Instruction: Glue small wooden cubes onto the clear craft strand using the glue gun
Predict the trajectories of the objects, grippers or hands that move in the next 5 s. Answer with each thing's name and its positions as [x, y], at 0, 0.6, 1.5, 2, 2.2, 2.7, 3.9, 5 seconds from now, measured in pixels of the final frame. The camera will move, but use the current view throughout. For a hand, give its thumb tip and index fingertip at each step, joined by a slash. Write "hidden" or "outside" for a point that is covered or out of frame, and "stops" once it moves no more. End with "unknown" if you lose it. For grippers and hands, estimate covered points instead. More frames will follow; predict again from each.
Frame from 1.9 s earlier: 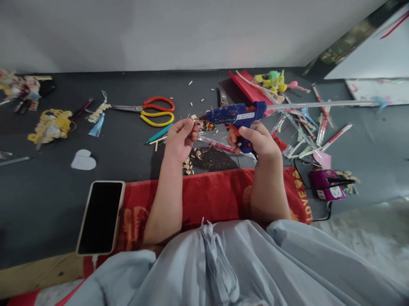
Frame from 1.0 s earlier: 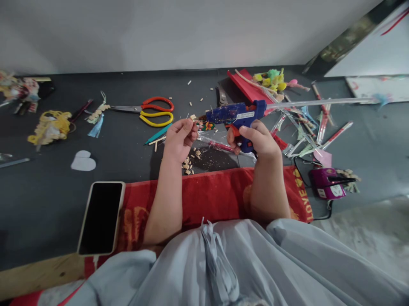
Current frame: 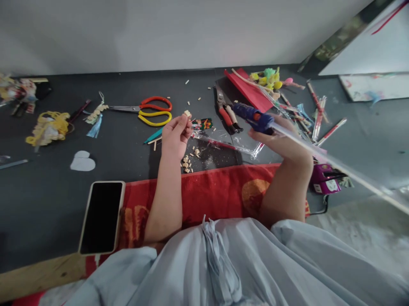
blue hot glue gun: [254, 118] [251, 143] [255, 135] stops
cluster of small wooden cubes: [187, 114] [188, 114] [189, 115] [192, 116] [193, 116] [199, 118] [202, 122] [203, 125]
left hand: [189, 113]/[189, 117] [188, 113]/[190, 117] [190, 113]/[191, 119] [194, 114]/[193, 120] [195, 116]/[194, 120] [199, 121]/[199, 118] [202, 122]/[200, 128] [202, 123]/[199, 129]
right hand: [249, 136]/[251, 128] [261, 149]/[262, 137] [218, 129]/[213, 130] [213, 124]/[212, 124] [208, 124]/[212, 119] [209, 124]/[207, 114] [205, 125]/[213, 117] [205, 125]/[208, 115]

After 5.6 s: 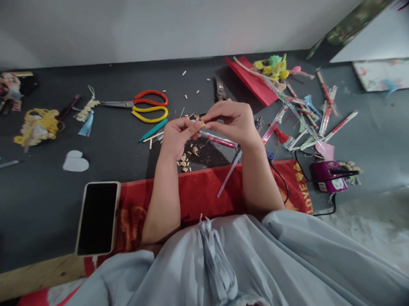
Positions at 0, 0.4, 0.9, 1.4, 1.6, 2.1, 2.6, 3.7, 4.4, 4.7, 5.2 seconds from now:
cluster of small wooden cubes: [201, 123] [200, 124] [199, 125] [198, 120] [197, 119] [198, 123] [199, 118] [199, 120] [205, 116] [210, 111] [210, 107]
left hand: [202, 122]/[197, 129] [203, 123]/[197, 131] [202, 122]/[197, 133] [200, 116]/[195, 127] [199, 116]/[194, 126] [201, 119]/[192, 127] [201, 115]/[196, 118] [197, 111]/[194, 123] [184, 108]/[185, 122] [162, 106]/[168, 115] [197, 119]/[195, 110]
right hand: [202, 127]/[201, 123] [201, 127]/[200, 124] [199, 129]/[199, 124] [197, 122]/[197, 120] [196, 121]/[197, 120] [195, 127]/[198, 121] [198, 124]/[198, 118] [196, 126]/[194, 120] [202, 122]/[203, 117] [209, 114]/[207, 115] [212, 107]/[206, 114]

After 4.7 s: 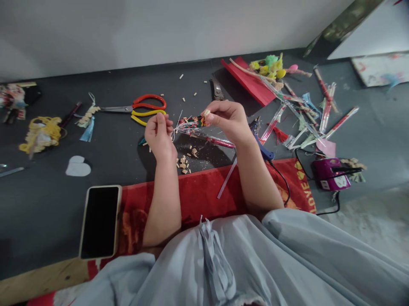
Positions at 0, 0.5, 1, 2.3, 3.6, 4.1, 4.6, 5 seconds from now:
cluster of small wooden cubes: [206, 114] [206, 110] [199, 117] [197, 119] [196, 118] [198, 117] [197, 119] [195, 121]
left hand: [159, 111]/[166, 118] [194, 122]/[192, 113] [192, 122]/[194, 118] [187, 119]/[188, 119] [179, 120]/[179, 122] [183, 122]/[185, 125] [191, 120]/[193, 115] [192, 117]/[194, 121]
right hand: [205, 116]/[204, 118] [208, 110]/[203, 116] [197, 121]/[197, 121] [195, 115]/[197, 127] [194, 113]/[197, 125] [196, 114]/[196, 122] [195, 121]/[193, 116] [196, 125]/[191, 122]

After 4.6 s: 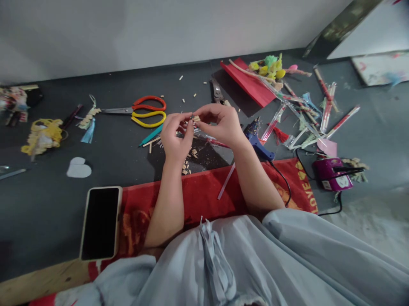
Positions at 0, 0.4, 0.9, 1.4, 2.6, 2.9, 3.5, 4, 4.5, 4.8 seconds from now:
blue hot glue gun: [254, 139] [254, 139] [254, 139] [254, 139] [254, 139] [254, 139] [254, 139] [268, 132] [254, 129] [239, 130]
cluster of small wooden cubes: [196, 120] [194, 122] [193, 123] [192, 123] [194, 121] [186, 118] [187, 118] [196, 122] [192, 120] [193, 120]
left hand: [190, 121]/[192, 116] [192, 118]/[193, 122] [192, 116]/[189, 124] [188, 122]/[188, 118] [191, 119]/[188, 125] [187, 115]/[184, 122] [187, 115]/[185, 121] [196, 120]/[193, 125] [191, 118]/[190, 122] [191, 118]/[190, 124]
right hand: [194, 122]/[193, 117] [196, 126]/[191, 123] [191, 128]/[190, 123] [191, 127]/[192, 123] [199, 122]/[197, 121] [238, 126]/[240, 124] [254, 148]/[258, 139] [262, 146]/[260, 139] [246, 143]/[239, 142] [236, 141]/[228, 147]

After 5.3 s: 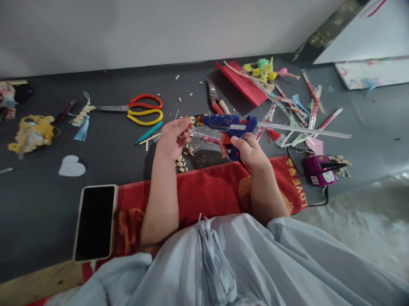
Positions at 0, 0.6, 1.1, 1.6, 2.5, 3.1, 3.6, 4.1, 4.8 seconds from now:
blue hot glue gun: [231, 126] [232, 126] [232, 126] [233, 126] [234, 126] [236, 126] [254, 129] [250, 141] [250, 140]
cluster of small wooden cubes: [192, 120] [192, 120] [193, 120] [193, 120] [193, 121] [193, 121] [188, 116] [180, 113] [169, 110]
left hand: [191, 119]/[189, 123] [191, 120]/[191, 124] [192, 119]/[190, 124] [191, 119]/[191, 124] [191, 121]/[191, 123] [192, 120]/[192, 123] [187, 114]/[186, 119] [178, 111]/[180, 116] [167, 110]/[171, 113]
right hand: [228, 136]/[222, 146] [228, 138]/[225, 150] [228, 138]/[226, 148] [231, 138]/[227, 150] [231, 138]/[228, 150] [233, 137]/[228, 149] [249, 141]/[250, 134] [260, 154]/[260, 140] [224, 124]/[219, 124]

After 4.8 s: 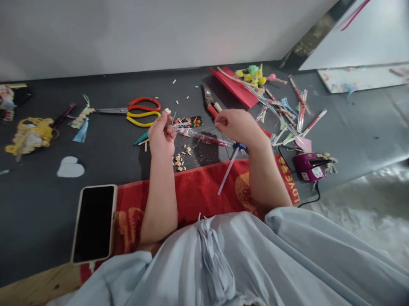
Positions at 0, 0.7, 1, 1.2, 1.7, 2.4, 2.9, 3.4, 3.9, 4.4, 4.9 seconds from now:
cluster of small wooden cubes: [167, 111] [167, 112] [174, 112] [178, 113] [182, 115] [184, 116] [184, 117] [185, 118] [187, 121] [186, 121] [183, 118]
left hand: [166, 111]/[169, 115] [166, 110]/[166, 113] [172, 110]/[173, 116] [176, 111]/[177, 116] [180, 112]/[180, 119] [182, 113]/[181, 122] [182, 113]/[180, 124] [183, 113]/[180, 125] [184, 116]/[180, 127] [183, 114]/[182, 125] [178, 113]/[180, 122]
right hand: [219, 124]/[215, 125] [185, 119]/[182, 120] [186, 117]/[186, 117] [187, 119]/[187, 110] [191, 119]/[187, 113] [191, 118]/[191, 114] [191, 117]/[193, 115] [190, 118]/[195, 114] [188, 121]/[186, 115] [185, 121]/[181, 121] [183, 119]/[180, 117]

